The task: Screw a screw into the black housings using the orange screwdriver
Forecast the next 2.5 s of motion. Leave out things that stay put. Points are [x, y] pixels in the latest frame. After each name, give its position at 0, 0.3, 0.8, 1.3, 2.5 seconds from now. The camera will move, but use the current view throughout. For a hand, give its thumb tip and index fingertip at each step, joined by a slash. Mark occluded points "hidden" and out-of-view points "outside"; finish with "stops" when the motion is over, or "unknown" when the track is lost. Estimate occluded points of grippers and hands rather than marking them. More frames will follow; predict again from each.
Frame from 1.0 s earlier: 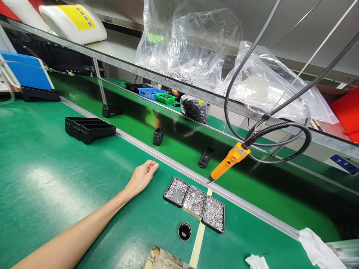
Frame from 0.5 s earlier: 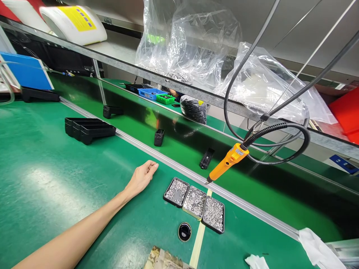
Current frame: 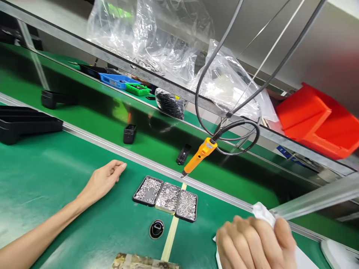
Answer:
right hand: [264, 202]/[262, 250] [196, 199]/[196, 208] [191, 207]/[188, 209] [184, 229]/[184, 235] unknown

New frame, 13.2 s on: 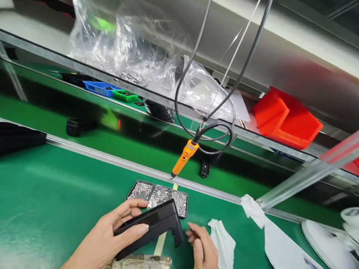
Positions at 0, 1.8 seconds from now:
black plastic housing: [150, 226] [177, 231]
left hand: [144, 219]/[143, 204] [144, 233]/[154, 217]
right hand: [197, 241]/[189, 223] [197, 229]/[182, 228]

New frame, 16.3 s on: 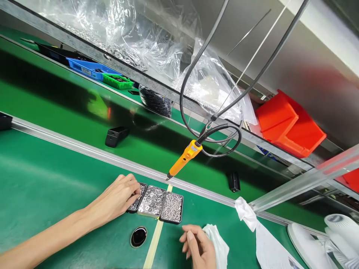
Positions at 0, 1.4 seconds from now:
orange electric screwdriver: [185, 158] [199, 204]
left hand: [139, 192]/[136, 197] [137, 244]/[139, 248]
right hand: [191, 223]/[183, 224] [183, 191]/[175, 194]

